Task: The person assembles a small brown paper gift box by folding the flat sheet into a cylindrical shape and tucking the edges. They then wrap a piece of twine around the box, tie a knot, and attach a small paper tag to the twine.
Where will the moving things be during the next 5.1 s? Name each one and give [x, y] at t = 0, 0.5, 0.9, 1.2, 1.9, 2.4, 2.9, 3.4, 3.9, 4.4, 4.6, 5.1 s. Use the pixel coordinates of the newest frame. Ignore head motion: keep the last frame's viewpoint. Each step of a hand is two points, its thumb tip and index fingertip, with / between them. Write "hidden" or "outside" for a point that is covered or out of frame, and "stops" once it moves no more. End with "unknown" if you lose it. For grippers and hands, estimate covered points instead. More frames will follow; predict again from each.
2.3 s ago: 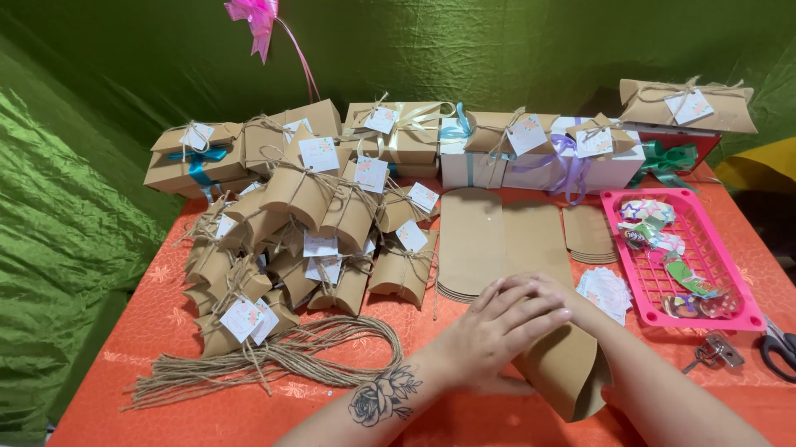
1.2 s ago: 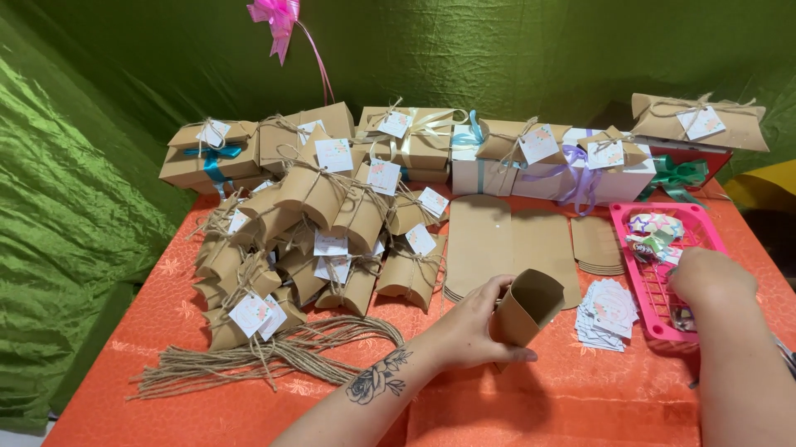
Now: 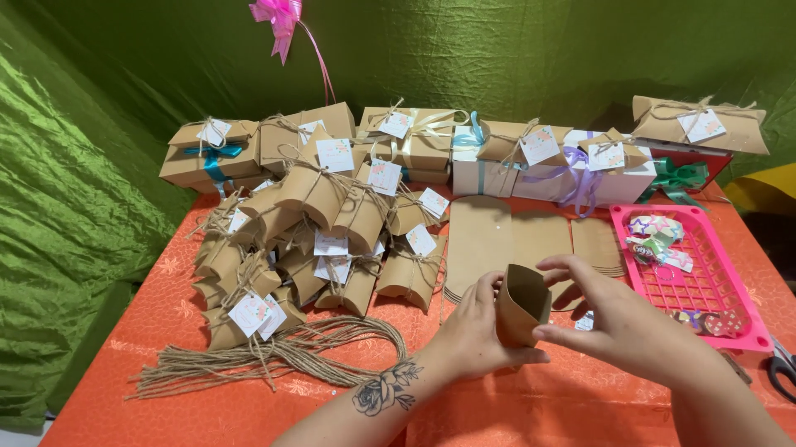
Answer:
brown paper pillow box: [521, 310] [516, 305] [494, 318] [497, 332] [502, 332] [495, 314] [488, 308] [491, 316] [487, 316] [488, 316] [482, 319] [481, 307]
left hand: [544, 359]/[506, 277] [488, 283]/[512, 272] [474, 275]/[543, 288] [505, 291]/[544, 310] [495, 286]/[544, 319] [466, 266]/[530, 278] [459, 261]/[521, 273] [470, 270]/[525, 292] [474, 273]/[524, 279] [484, 283]/[534, 290] [472, 289]/[527, 272] [481, 293]/[512, 268]
right hand: [535, 338]/[535, 276] [560, 272]/[544, 251] [543, 283]/[534, 254] [539, 303]/[525, 298] [542, 306]/[515, 302] [532, 280]/[541, 260] [508, 293]/[510, 260] [503, 306]/[511, 281] [507, 299]/[501, 277] [499, 306]/[492, 295] [489, 313]/[486, 295] [508, 290]/[511, 269]

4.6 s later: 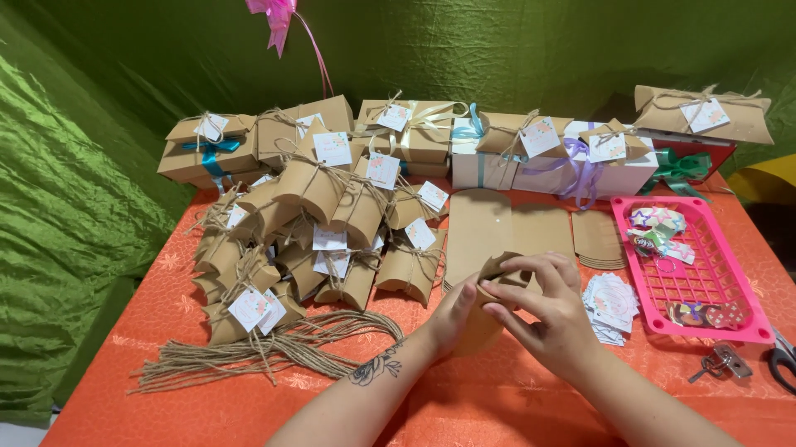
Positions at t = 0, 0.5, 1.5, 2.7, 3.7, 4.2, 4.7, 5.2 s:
brown paper pillow box: [483, 310] [480, 299] [494, 290] [495, 310] [493, 303] [493, 319] [483, 321] [482, 329]
left hand: [472, 281]/[528, 263] [482, 285]/[513, 260] [487, 270]/[472, 268] [478, 279]/[526, 270] [499, 289]/[500, 251] [496, 302]/[524, 262] [454, 270]/[527, 294] [451, 264]/[538, 296]
right hand: [489, 305]/[486, 287] [508, 282]/[512, 260] [524, 275]/[522, 283] [519, 285]/[521, 265] [515, 299]/[509, 292] [500, 305]/[498, 289] [516, 301]/[512, 279] [536, 299]/[525, 284]

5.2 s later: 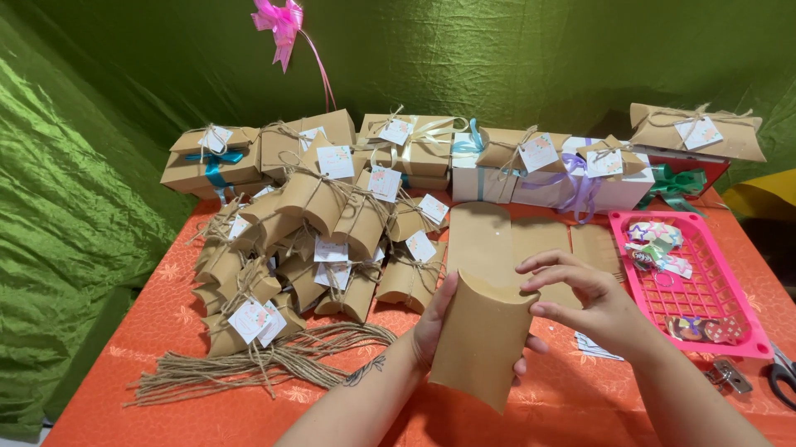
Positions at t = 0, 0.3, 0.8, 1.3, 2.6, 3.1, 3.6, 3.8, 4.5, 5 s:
brown paper pillow box: [481, 340] [478, 346] [479, 316] [485, 391] stops
single piece of twine: hidden hidden hidden hidden hidden hidden hidden hidden [384, 291] [365, 267]
left hand: [450, 274]/[536, 306] [454, 275]/[535, 314] [479, 304]/[507, 262] [486, 273]/[489, 241] [394, 306]/[394, 298] [405, 332]/[401, 317] [409, 335]/[407, 311] [407, 308]/[408, 304] [429, 380]/[423, 328] [384, 346]/[388, 316]
right hand: [535, 308]/[523, 293] [536, 312]/[527, 312] [515, 294]/[507, 265] [531, 324]/[535, 289] [407, 330]/[407, 323] [415, 330]/[409, 316] [418, 330]/[411, 311] [407, 317]/[406, 299] [384, 291]/[384, 290] [371, 270]/[364, 262]

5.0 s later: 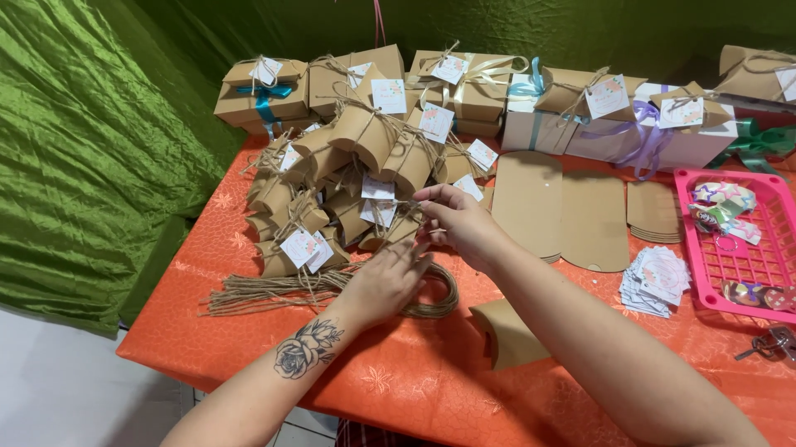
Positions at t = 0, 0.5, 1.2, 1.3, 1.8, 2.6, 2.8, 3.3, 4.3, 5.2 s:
brown paper pillow box: [512, 334] [512, 334] [512, 334] [512, 334] [512, 334] [512, 334] [512, 334] [512, 334] [531, 288] [540, 286]
single piece of twine: [417, 205] [409, 191] [440, 137] [459, 126] [574, 106] [616, 178] [598, 211] [533, 288] [478, 290] [592, 265]
left hand: [426, 284]/[433, 256] [412, 287]/[400, 246] [357, 267]/[359, 250] [356, 267]/[356, 247] [383, 267]/[386, 257] [515, 172]/[514, 173] [490, 213]/[485, 217] [466, 282]/[473, 280] [461, 283]/[460, 284] [465, 267]/[480, 250]
right hand: [422, 208]/[415, 200] [414, 186]/[404, 177] [453, 134]/[441, 120] [473, 123]/[462, 108] [589, 95]/[582, 86] [722, 194]/[696, 175] [733, 208]/[712, 198] [606, 291]/[599, 295] [541, 335]/[536, 268] [666, 267]/[642, 244]

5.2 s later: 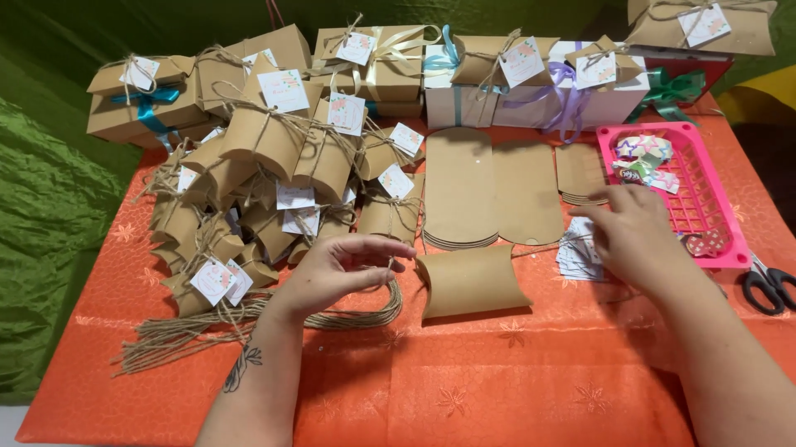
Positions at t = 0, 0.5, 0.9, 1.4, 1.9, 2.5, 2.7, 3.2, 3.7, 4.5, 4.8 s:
brown paper pillow box: [471, 283] [471, 283] [482, 283] [489, 285] [493, 287] [475, 299] [475, 299] [475, 299] [458, 280] [461, 299] [459, 301]
single piece of twine: [522, 253] [536, 258] [541, 274] [553, 278] [548, 277] [554, 252] [526, 243] [508, 249] [517, 264] [529, 246] [474, 274]
left hand: [393, 276]/[408, 254] [386, 243]/[401, 263] [460, 300]/[455, 306] [458, 295]/[455, 301] [459, 284]/[462, 292] [473, 182]/[472, 165] [477, 133]/[488, 122] [512, 147]/[521, 147] [544, 160]/[549, 167] [562, 153]/[565, 168] [474, 169]/[478, 173]
right hand: [599, 231]/[574, 211] [613, 262]/[612, 266] [631, 282]/[620, 290] [664, 283]/[662, 301] [634, 262]/[610, 252] [557, 168]/[542, 171] [532, 149]/[530, 168] [483, 228]/[501, 190] [488, 316]/[473, 246] [473, 295]/[463, 242] [449, 291]/[458, 316]

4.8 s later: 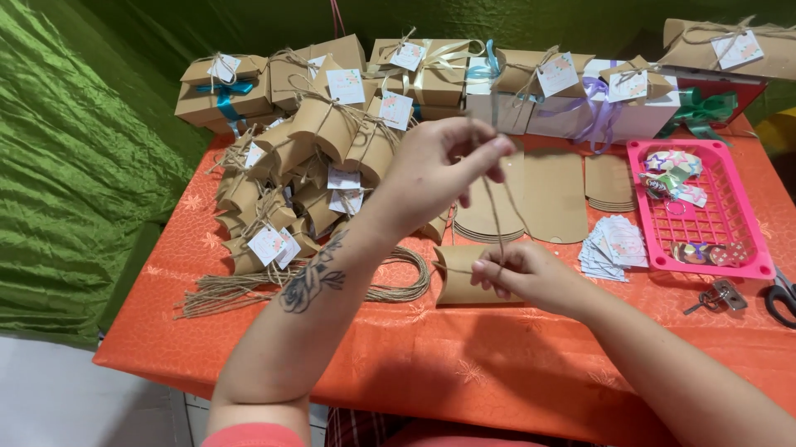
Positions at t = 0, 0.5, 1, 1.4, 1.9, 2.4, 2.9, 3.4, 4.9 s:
brown paper pillow box: [478, 276] [478, 276] [478, 276] [483, 273] [483, 265] [488, 266] [491, 265] [489, 264] [497, 270]
single piece of twine: [499, 242] [480, 259] [483, 266] [479, 265] [483, 265] [490, 260] [493, 255] [496, 261] [503, 256]
left hand: [507, 141]/[509, 148] [367, 243]/[365, 258] [379, 252]/[358, 232] [430, 275]/[431, 268] [441, 269]/[439, 268] [444, 249]/[452, 254] [456, 251]/[459, 256] [464, 254]/[464, 260] [487, 253]/[477, 254]
right hand: [474, 265]/[480, 288] [553, 238]/[539, 252] [561, 233]/[593, 276] [508, 313]/[490, 236] [503, 306]/[489, 244] [536, 290]/[534, 240] [540, 253]/[533, 254] [538, 256]/[527, 246] [528, 242]/[529, 233]

